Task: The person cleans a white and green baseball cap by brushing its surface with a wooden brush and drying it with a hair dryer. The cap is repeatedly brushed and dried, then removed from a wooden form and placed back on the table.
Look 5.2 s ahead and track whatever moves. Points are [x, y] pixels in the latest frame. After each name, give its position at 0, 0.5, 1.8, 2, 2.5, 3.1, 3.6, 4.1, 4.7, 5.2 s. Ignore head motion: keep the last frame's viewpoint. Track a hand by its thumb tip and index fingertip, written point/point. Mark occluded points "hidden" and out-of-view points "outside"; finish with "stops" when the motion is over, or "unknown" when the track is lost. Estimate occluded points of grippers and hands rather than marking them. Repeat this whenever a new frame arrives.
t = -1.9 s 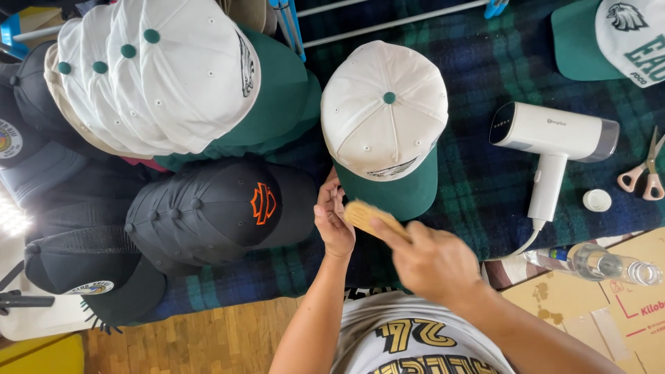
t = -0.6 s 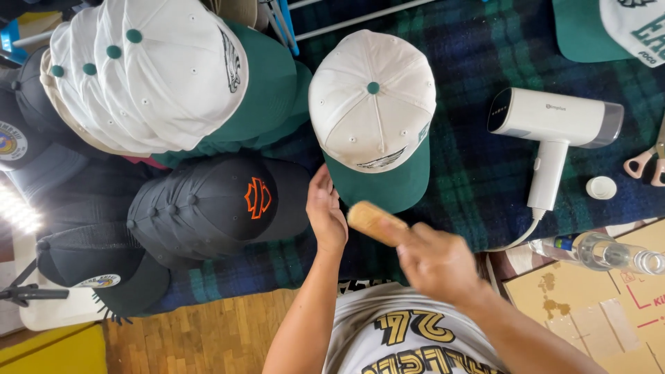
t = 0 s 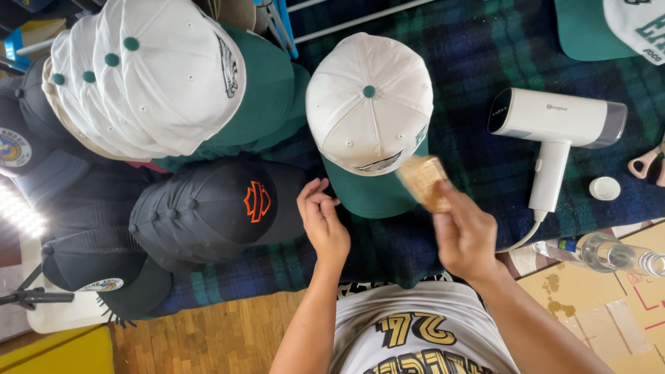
wooden brush: [428, 187] [451, 62] [477, 96] [457, 97] [444, 74] [435, 152] stops
white handheld dryer (steamer): [557, 123] [557, 123] [557, 123] [557, 123] [557, 123] [560, 124] [576, 103] [523, 118] [508, 134] [529, 103]
left hand: [323, 199]/[331, 203] [326, 200]/[319, 193] [338, 211]/[326, 183] [337, 211]/[326, 183] [334, 207]/[328, 181] stops
right hand: [443, 211]/[439, 181] [471, 88]/[464, 49] [483, 126]/[481, 97] [460, 122]/[459, 98] [453, 89]/[450, 67] [539, 157]/[569, 160] [548, 147]/[537, 143] [483, 164]/[493, 148] [475, 180]/[477, 164] [504, 159]/[504, 148]

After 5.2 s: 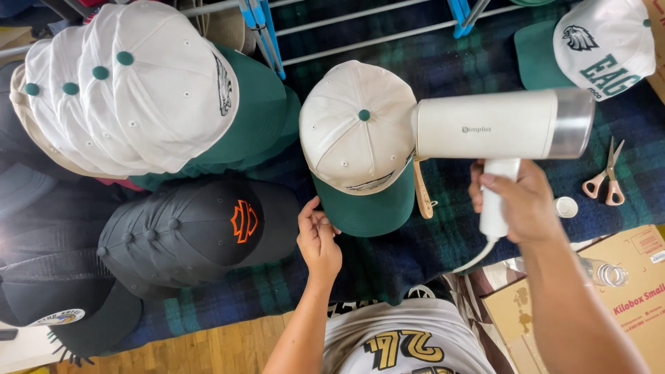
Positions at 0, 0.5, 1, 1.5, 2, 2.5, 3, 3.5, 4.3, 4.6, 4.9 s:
white handheld dryer (steamer): [502, 129] [437, 65] [413, 35] [427, 23] [467, 71] [484, 108] [483, 165] [470, 197] [442, 227] [395, 244] [340, 242]
left hand: [321, 221]/[318, 200] [327, 221]/[317, 202] [330, 222]/[319, 203] [330, 221]/[320, 201] [328, 220]/[318, 201] [325, 220]/[317, 203] [325, 221]/[317, 204] [324, 220]/[317, 203] [323, 219]/[314, 202] [323, 220]/[313, 203] [328, 219]/[313, 213]
right hand: [482, 179]/[482, 169] [462, 114]/[466, 93] [447, 48]/[462, 71] [467, 18]/[457, 44] [486, 89]/[462, 105] [492, 133]/[468, 140] [473, 196]/[455, 186] [453, 226]/[439, 208] [407, 248]/[405, 231] [392, 277]/[415, 251] [372, 276]/[380, 242]

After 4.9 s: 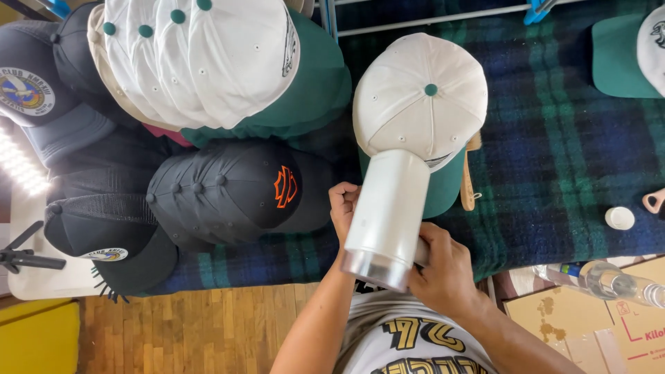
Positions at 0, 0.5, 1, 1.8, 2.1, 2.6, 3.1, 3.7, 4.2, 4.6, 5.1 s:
white handheld dryer (steamer): [386, 219] [350, 201] [368, 204] [494, 11] outside outside outside [522, 31] [549, 43] [533, 33] [552, 98]
left hand: [368, 197]/[354, 189] [373, 198]/[358, 190] [372, 200]/[355, 192] [383, 204]/[360, 188] stops
right hand: [409, 259]/[421, 227] [368, 244]/[382, 222] [396, 256]/[414, 222] [544, 32]/[548, 30] [542, 14]/[549, 18] outside outside [560, 42]/[524, 59] [586, 58]/[544, 72] [571, 45]/[536, 58] [572, 120]/[538, 121]

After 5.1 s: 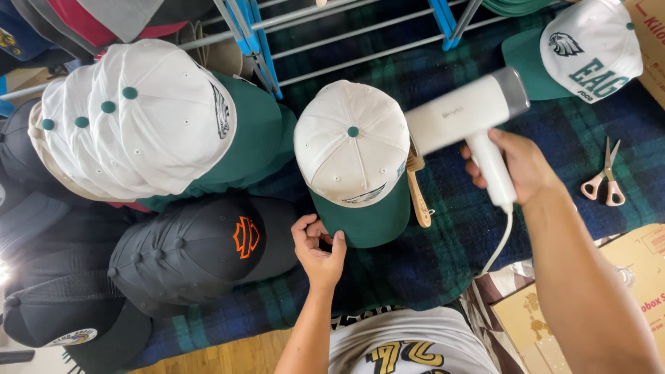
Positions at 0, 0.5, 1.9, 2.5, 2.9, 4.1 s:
white handheld dryer (steamer): [469, 113] [454, 210] [445, 230] [465, 204] [469, 195] [418, 57]
left hand: [339, 232]/[316, 219] [330, 232]/[310, 208] [318, 238]/[297, 203] [337, 231]/[311, 203] [339, 232]/[313, 204] [341, 235]/[315, 206]
right hand: [488, 130]/[465, 134] [460, 247]/[473, 198] [450, 274]/[468, 252] [436, 236]/[434, 229] [433, 229]/[433, 221] [450, 81]/[460, 68]

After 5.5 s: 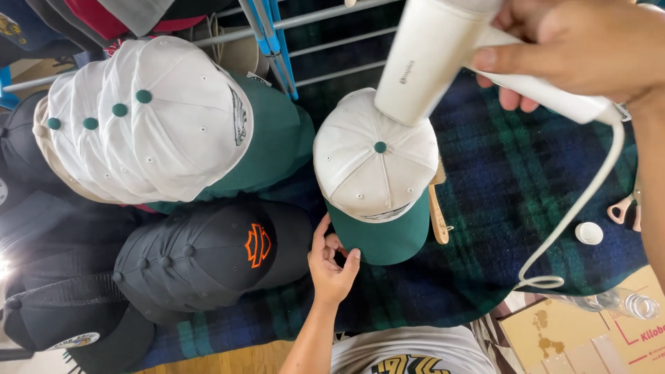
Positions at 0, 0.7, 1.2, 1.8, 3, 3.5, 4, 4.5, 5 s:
wooden brush: [436, 195] [436, 195] [436, 195] [436, 195] [436, 195] [436, 195] [436, 195] [436, 195] [451, 175]
white handheld dryer (steamer): [436, 44] [519, 106] [497, 156] [467, 263] [326, 280] [515, 222] [546, 175] [546, 160] [552, 162]
left hand: [355, 248]/[329, 216] [354, 247]/[326, 215] [352, 248]/[325, 216] [323, 256]/[319, 215] [314, 254]/[322, 217] [321, 250]/[323, 217] [333, 254]/[325, 217] [340, 255]/[326, 223] [339, 234]/[330, 210]
right hand: [474, 56]/[481, 63] [549, 145]/[520, 135] [511, 185]/[484, 183] [474, 281]/[480, 262] [379, 296]/[384, 285] [510, 259]/[494, 231] [550, 194]/[533, 199] [539, 177]/[550, 189] [439, 210]/[447, 183]

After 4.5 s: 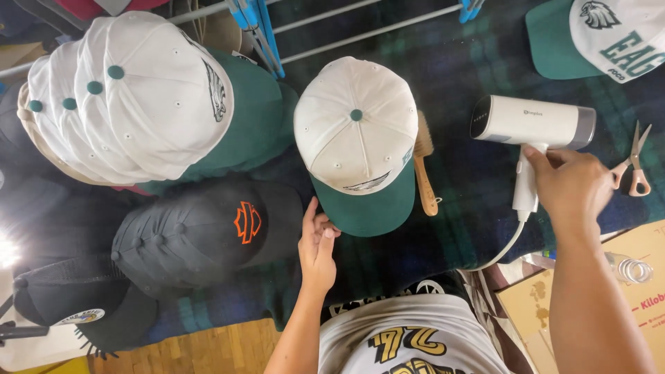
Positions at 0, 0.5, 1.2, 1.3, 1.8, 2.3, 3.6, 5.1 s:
wooden brush: [422, 160] [431, 143] [419, 193] [402, 211] [336, 224] [408, 176] [404, 55] [334, 214]
left hand: [327, 229]/[315, 200] [329, 210]/[319, 188] [327, 209]/[320, 186] [328, 206]/[320, 181] [288, 228]/[312, 182] [341, 221]/[307, 191] [344, 216]/[310, 185] [275, 234]/[313, 186]
right hand: [531, 145]/[543, 157] [429, 183]/[438, 156] [433, 203]/[441, 204] [419, 219]/[430, 220] [352, 236]/[374, 233] [429, 193]/[434, 194] [426, 58]/[431, 72] [351, 238]/[389, 236]

